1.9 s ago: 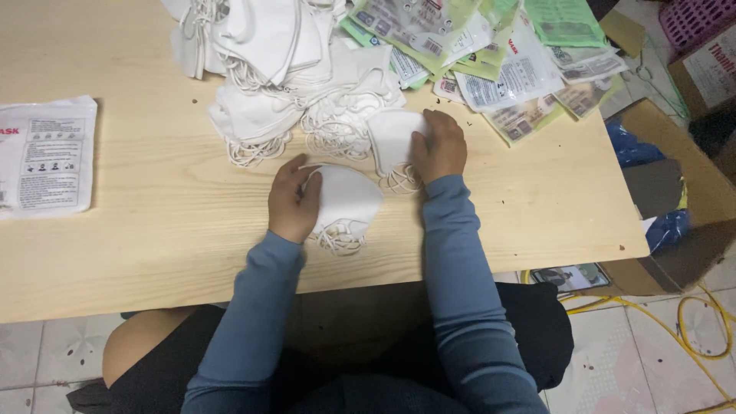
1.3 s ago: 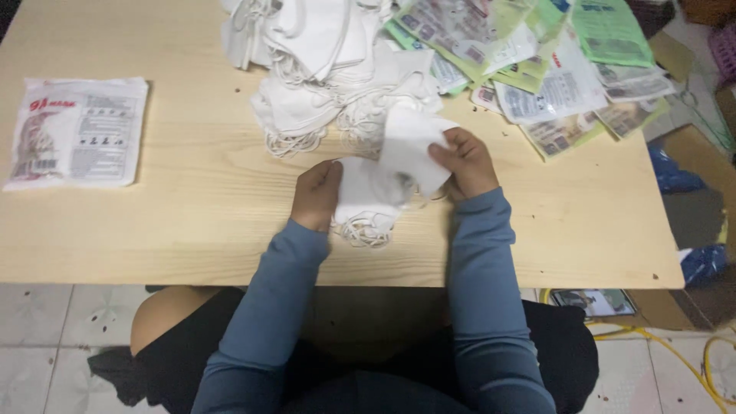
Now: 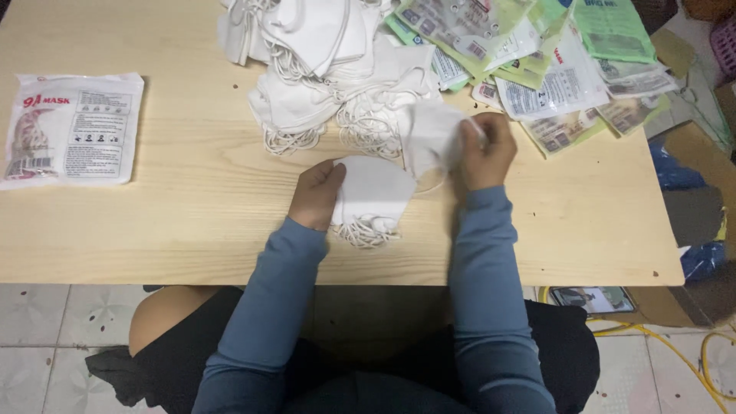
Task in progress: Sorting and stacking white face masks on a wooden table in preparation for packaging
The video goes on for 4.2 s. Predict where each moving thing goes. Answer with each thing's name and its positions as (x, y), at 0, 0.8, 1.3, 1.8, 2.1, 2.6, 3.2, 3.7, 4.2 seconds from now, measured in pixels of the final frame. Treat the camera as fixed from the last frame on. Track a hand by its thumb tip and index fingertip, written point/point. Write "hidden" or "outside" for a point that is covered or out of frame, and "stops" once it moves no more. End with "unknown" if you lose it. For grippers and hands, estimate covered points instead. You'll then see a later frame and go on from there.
stack of white face masks: (371, 200) (372, 198) (372, 206) (368, 203) (370, 204) (365, 224) (366, 213) (379, 206) (378, 205)
small bundle of white face masks: (291, 109) (291, 109) (291, 109) (291, 109) (291, 109) (277, 108) (282, 85) (450, 155) (449, 170)
white folded face mask: (437, 138) (374, 188) (376, 196) hidden hidden hidden hidden hidden hidden
white folded face mask: hidden (431, 135) (423, 143) (408, 167) (368, 192) hidden hidden hidden hidden
left hand: (346, 166)/(352, 164) (345, 163)/(351, 157) (351, 169)/(356, 166) (352, 165)/(354, 162) (355, 172)/(355, 163) (356, 191)/(357, 191) (349, 178)/(357, 177) (358, 177)/(363, 165) (356, 173)/(358, 169)
right hand: (464, 120)/(473, 120) (390, 167)/(397, 161) (426, 145)/(446, 115) (410, 154)/(417, 153) (368, 179)/(372, 174) (286, 149)/(287, 109) (298, 67)/(306, 65) (466, 110)/(464, 101) (440, 169)/(450, 125)

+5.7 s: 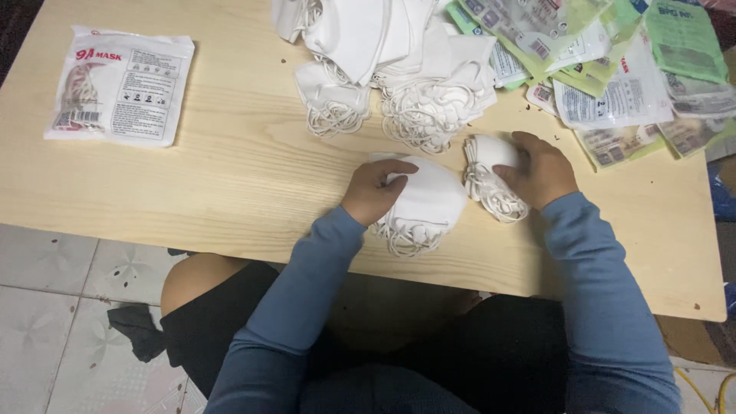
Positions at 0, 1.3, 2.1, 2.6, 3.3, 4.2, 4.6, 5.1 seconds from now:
white folded face mask: hidden (500, 175) (420, 199) (421, 198) (425, 201) hidden hidden hidden
white folded face mask: hidden hidden hidden hidden (498, 165) (433, 205) (428, 201) (427, 202)
left hand: (401, 177)/(415, 167) (404, 163)/(412, 168) (396, 169)/(396, 167) (398, 163)/(400, 151) (407, 166)/(404, 161) (408, 165)/(406, 161) (410, 163)/(407, 162) (408, 166)/(410, 168)
right hand: (497, 168)/(514, 135) (509, 154)/(522, 141) (493, 161)/(499, 137) (492, 170)/(511, 143) (522, 140)/(523, 135) (435, 179)/(436, 173) (489, 166)/(505, 141) (493, 171)/(506, 145)

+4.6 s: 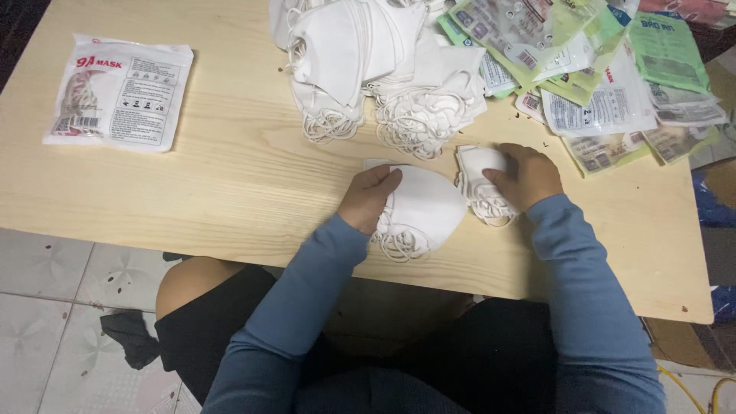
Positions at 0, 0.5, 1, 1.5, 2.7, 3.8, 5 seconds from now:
white folded face mask: hidden hidden (488, 172) (436, 203) (419, 202) hidden hidden
white folded face mask: hidden hidden hidden hidden (483, 174) (440, 205) (419, 195)
left hand: (406, 168)/(404, 167) (404, 170)/(406, 172) (406, 168)/(401, 169) (398, 166)/(403, 166) (394, 175)/(391, 169) (400, 161)/(406, 168) (389, 166)/(395, 154)
right hand: (484, 171)/(499, 146) (487, 176)/(500, 151) (504, 151)/(509, 143) (443, 177)/(443, 172) (481, 175)/(497, 143) (443, 181)/(446, 170) (500, 156)/(505, 146)

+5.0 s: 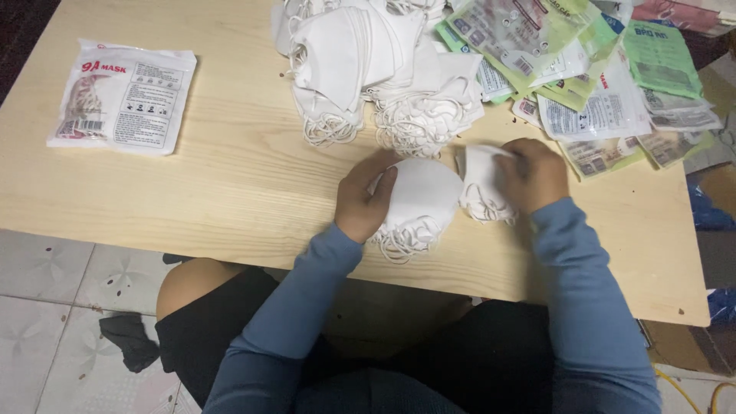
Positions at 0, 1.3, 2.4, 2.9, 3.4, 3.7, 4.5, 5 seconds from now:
small bundle of white face masks: (485, 190) (485, 190) (485, 190) (485, 190) (485, 190) (485, 190) (471, 182) (489, 182)
white folded face mask: (486, 176) (432, 201) (418, 203) hidden hidden hidden hidden hidden
white folded face mask: hidden hidden (478, 175) (479, 180) (438, 206) (430, 211) (422, 207) (421, 207)
left hand: (390, 167)/(396, 155) (383, 166)/(396, 164) (395, 179)/(401, 170) (396, 175)/(400, 169) (395, 176)/(400, 175) (403, 180)/(407, 175) (398, 173)/(402, 174) (399, 177)/(401, 179)
right hand: (498, 158)/(504, 148) (475, 163)/(487, 149) (480, 179)/(495, 149) (499, 151)/(505, 146) (444, 180)/(448, 177) (431, 184)/(434, 183) (480, 179)/(492, 159) (522, 161)/(523, 153)

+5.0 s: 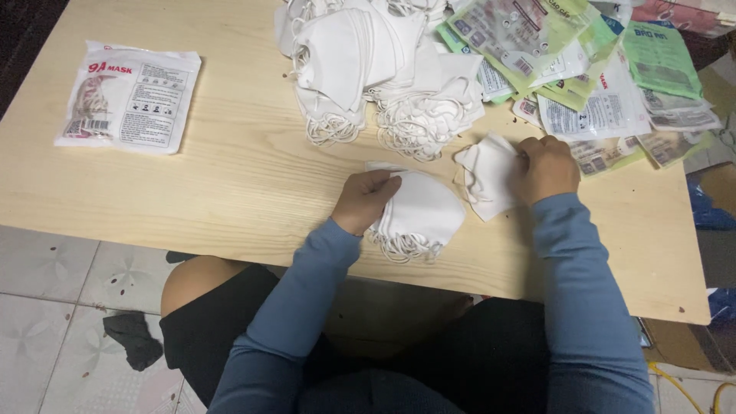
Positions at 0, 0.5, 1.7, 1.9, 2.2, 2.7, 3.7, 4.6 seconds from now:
white folded face mask: (492, 173) (508, 183) (423, 206) hidden hidden hidden hidden hidden
white folded face mask: hidden hidden (497, 165) (480, 184) (430, 210) (427, 209) (424, 206) hidden
white folded face mask: hidden hidden hidden hidden hidden hidden (488, 185) (422, 204)
right hand: (522, 161)/(523, 152) (525, 155)/(522, 147) (511, 151)/(524, 136) (486, 171)/(494, 146) (432, 197)/(435, 173) (444, 171)/(448, 154) (500, 168)/(509, 159) (431, 183)/(438, 173)

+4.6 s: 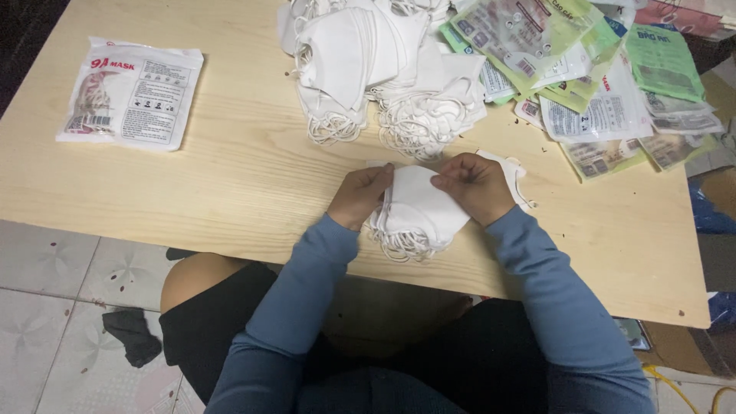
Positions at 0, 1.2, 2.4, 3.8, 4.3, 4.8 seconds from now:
stack of white face masks: (416, 214) (422, 212) (413, 208) (422, 204) (408, 210) (471, 146)
white folded face mask: hidden (432, 201) (412, 181) (425, 185) (336, 132) (380, 161)
left hand: (393, 168)/(402, 175) (399, 171)/(403, 165) (372, 156)/(380, 150) (400, 173)/(409, 154) (289, 135)/(294, 126) (335, 147)/(338, 143)
right hand: (434, 183)/(441, 173) (444, 177)/(448, 172) (501, 167)/(500, 132) (438, 183)/(439, 169) (411, 215)/(426, 169) (478, 161)/(501, 120)

